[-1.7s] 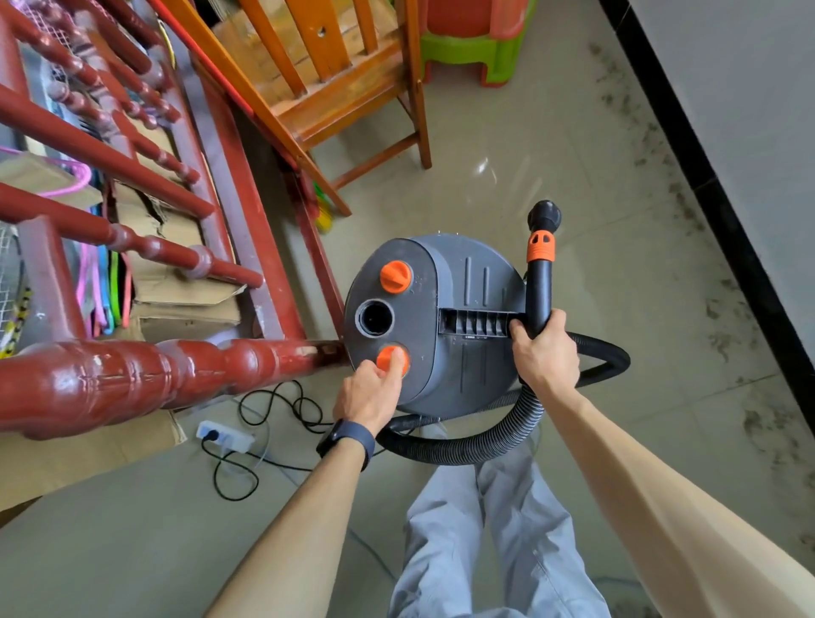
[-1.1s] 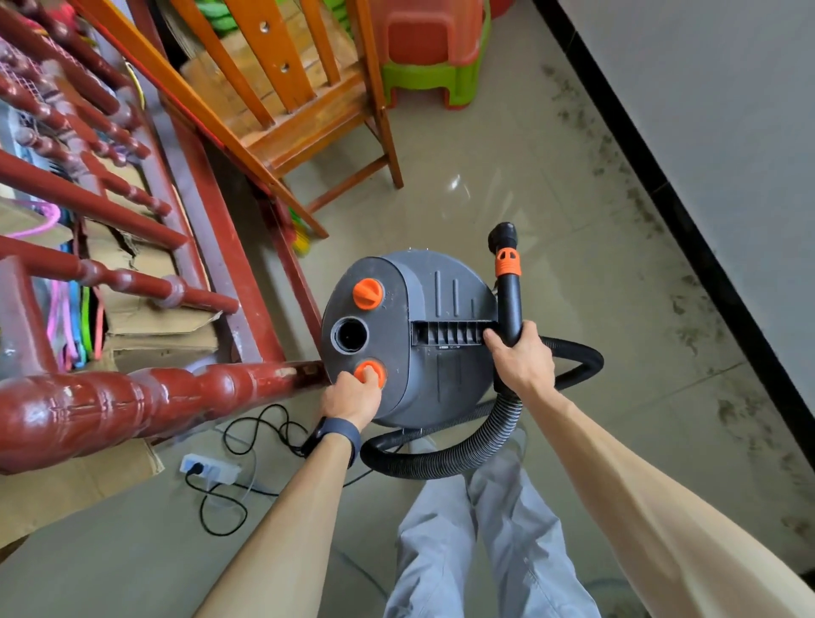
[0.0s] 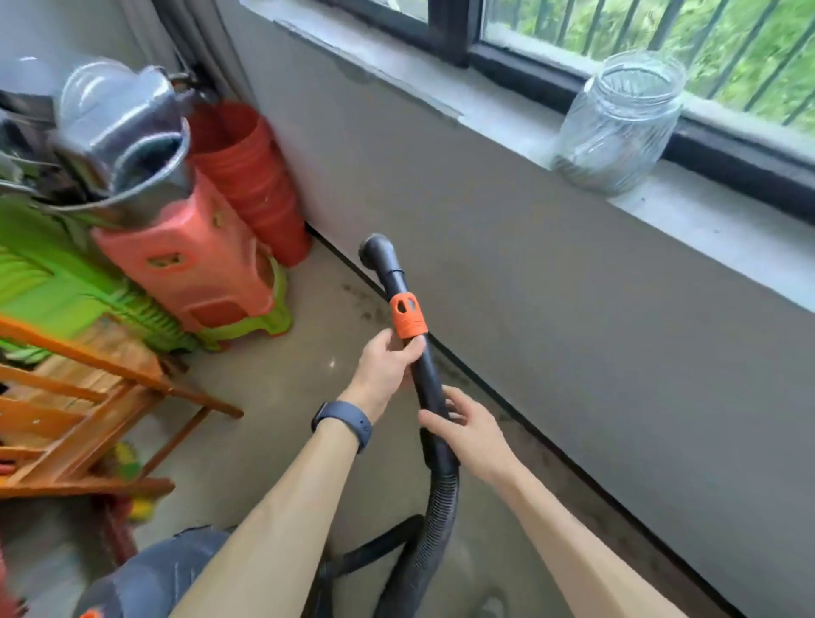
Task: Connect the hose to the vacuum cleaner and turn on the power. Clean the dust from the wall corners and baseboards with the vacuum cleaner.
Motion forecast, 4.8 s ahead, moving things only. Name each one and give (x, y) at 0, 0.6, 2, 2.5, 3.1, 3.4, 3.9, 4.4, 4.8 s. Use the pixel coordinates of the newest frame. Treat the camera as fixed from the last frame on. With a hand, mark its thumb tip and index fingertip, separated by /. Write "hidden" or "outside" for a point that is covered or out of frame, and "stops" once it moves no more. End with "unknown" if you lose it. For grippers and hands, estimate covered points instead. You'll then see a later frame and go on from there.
black vacuum hose with orange collar and brush nozzle: (422, 362) (352, 332) (332, 320) (339, 314) (328, 314) (313, 326) (310, 372) (317, 358) (337, 355)
left hand: (424, 343)/(422, 342) (354, 325)/(353, 321) (326, 341)/(323, 337) (340, 330)/(336, 328) (333, 331)/(328, 332) (320, 343)/(315, 344) (315, 391)/(310, 394) (320, 376)/(314, 378) (335, 374)/(329, 376)
right hand: (422, 415)/(425, 397) (345, 306)/(358, 314) (329, 311)/(330, 313) (333, 302)/(335, 304) (321, 306)/(325, 305) (303, 318)/(309, 318) (302, 362)/(308, 361) (310, 347)/(313, 351) (331, 345)/(334, 347)

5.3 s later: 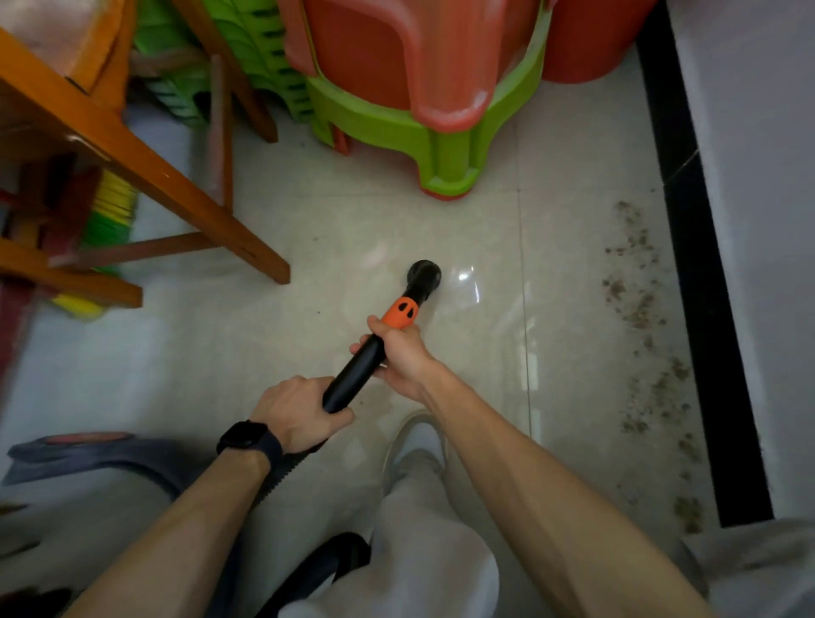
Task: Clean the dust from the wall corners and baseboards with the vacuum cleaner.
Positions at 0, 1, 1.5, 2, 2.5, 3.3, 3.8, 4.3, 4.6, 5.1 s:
black vacuum hose with orange collar and brush nozzle: (369, 354) (352, 347) (523, 321) (597, 270) (596, 274) (580, 220) (559, 245) (516, 263) (536, 251) (572, 241)
left hand: (350, 409)/(330, 407) (337, 406)/(316, 408) (505, 368)/(485, 361) (579, 311)/(564, 304) (584, 307)/(577, 292) (579, 257)/(574, 258) (548, 282)/(542, 272) (491, 306)/(489, 288) (518, 289)/(510, 283) (552, 268)/(543, 256)
right hand: (367, 319)/(380, 324) (345, 315)/(347, 326) (528, 285)/(528, 294) (592, 248)/(587, 251) (602, 246)/(602, 255) (587, 189)/(589, 194) (562, 223)/(578, 219) (529, 234)/(542, 231) (547, 219)/(558, 216) (576, 215)/(586, 215)

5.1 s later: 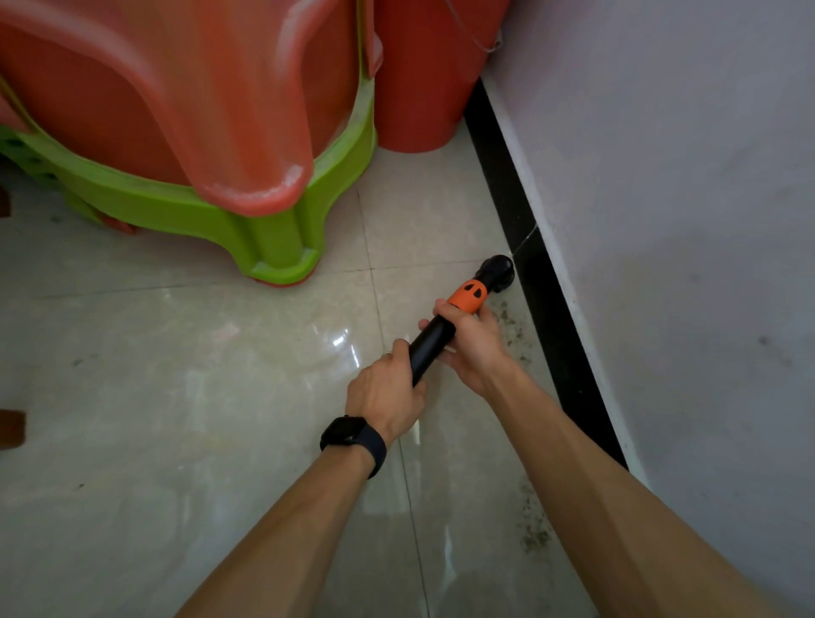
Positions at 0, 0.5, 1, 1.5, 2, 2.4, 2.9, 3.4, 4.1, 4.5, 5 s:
black vacuum hose with orange collar and brush nozzle: (436, 335) (447, 334) (425, 355) (384, 398) (447, 382) (457, 398) (384, 432) (391, 437) (438, 408) (454, 417) (450, 438)
left hand: (418, 371)/(406, 355) (415, 366)/(406, 345) (398, 390)/(386, 368) (360, 444)/(347, 422) (426, 423)/(414, 399) (437, 441)/(425, 419) (365, 479)/(353, 460) (372, 482)/(359, 464) (418, 453)/(408, 432) (431, 461)/(420, 437) (424, 477)/(414, 446)
right hand: (434, 305)/(445, 300) (449, 311)/(455, 306) (429, 331)/(434, 322) (386, 371)/(401, 348) (450, 355)/(455, 346) (458, 371)/(466, 356) (385, 406)/(401, 375) (392, 413)/(408, 381) (440, 384)/(451, 365) (457, 394)/(469, 375) (452, 419)/(465, 404)

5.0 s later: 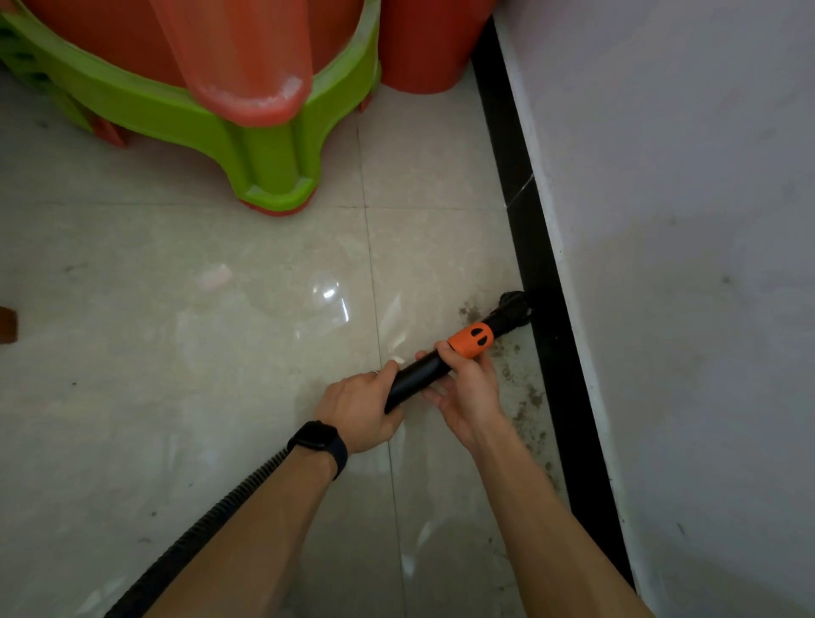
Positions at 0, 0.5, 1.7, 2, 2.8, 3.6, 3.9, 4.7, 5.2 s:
black vacuum hose with orange collar and brush nozzle: (429, 368) (427, 316) (313, 407) (343, 416) (426, 376) (417, 364) (344, 402) (402, 393) (432, 393)
left hand: (402, 400)/(395, 374) (413, 357)/(404, 342) (283, 461)/(277, 450) (318, 459)/(308, 448) (395, 413)/(390, 401) (387, 399)/(380, 389) (316, 441)/(305, 438) (366, 428)/(359, 410) (395, 431)/(390, 414)
right hand: (433, 350)/(446, 341) (431, 290)/(443, 289) (327, 364)/(347, 370) (361, 373)/(378, 375) (441, 342)/(454, 347) (422, 333)/(434, 335) (350, 369)/(373, 370) (412, 360)/(420, 366) (447, 359)/(454, 366)

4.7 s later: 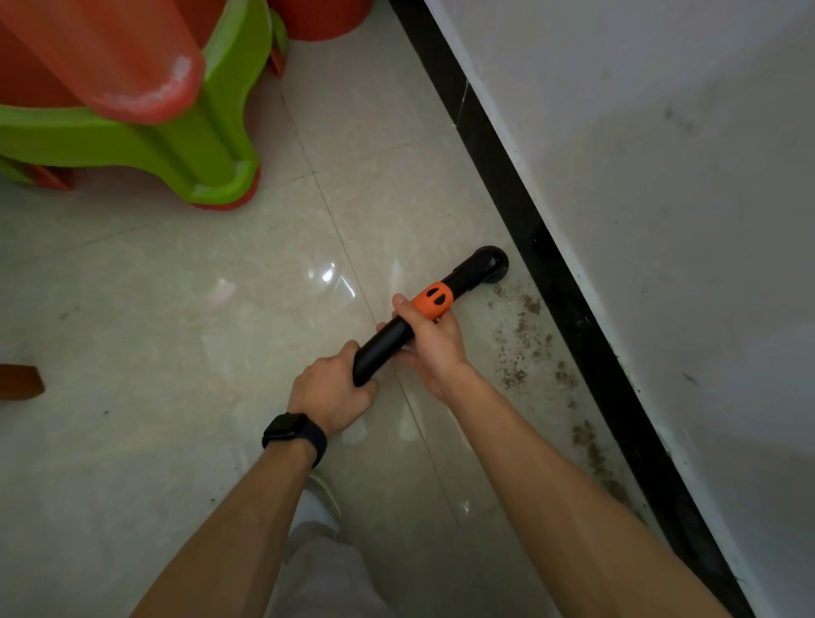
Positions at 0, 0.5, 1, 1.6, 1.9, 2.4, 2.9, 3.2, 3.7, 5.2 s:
black vacuum hose with orange collar and brush nozzle: (393, 335) (422, 326) (417, 337) (363, 382) (361, 384) (413, 349) (418, 350) (363, 389) (369, 394) (420, 291)
left hand: (371, 376)/(360, 363) (398, 371)/(389, 358) (391, 378)/(384, 368) (338, 423)/(327, 417) (338, 425)/(324, 420) (385, 391)/(375, 378) (386, 389)/(377, 374) (335, 431)/(323, 420) (339, 433)/(328, 421) (386, 331)/(371, 314)
right hand: (392, 301)/(404, 306) (424, 291)/(438, 296) (424, 302)/(442, 306) (367, 348)/(387, 345) (365, 352)/(386, 349) (421, 315)/(437, 318) (428, 316)/(441, 320) (371, 355)/(391, 355) (376, 361)/(394, 366) (420, 265)/(422, 267)

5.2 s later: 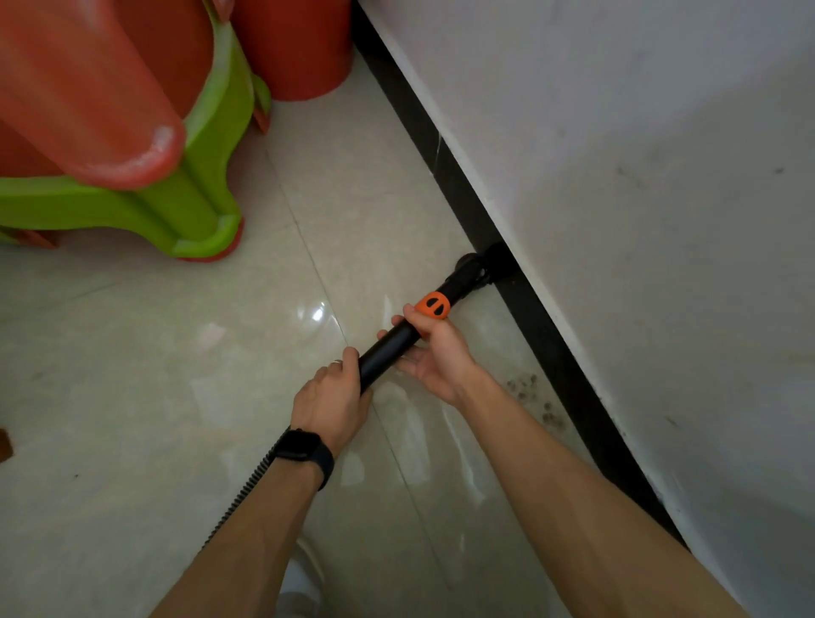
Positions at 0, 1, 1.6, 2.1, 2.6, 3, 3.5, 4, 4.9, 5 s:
black vacuum hose with orange collar and brush nozzle: (400, 338) (359, 246) (386, 404) (442, 539) (503, 462) outside outside outside (422, 581) (430, 569)
left hand: (368, 379)/(352, 361) (331, 310)/(320, 280) (352, 509)/(351, 484) outside outside (489, 592)/(482, 574) outside (474, 602)/(456, 596) (434, 520)/(422, 511) (445, 511)/(433, 505)
right hand: (399, 312)/(402, 313) (356, 217)/(361, 226) (390, 358)/(381, 376) (413, 411)/(417, 428) (470, 490)/(494, 443) outside outside outside outside outside

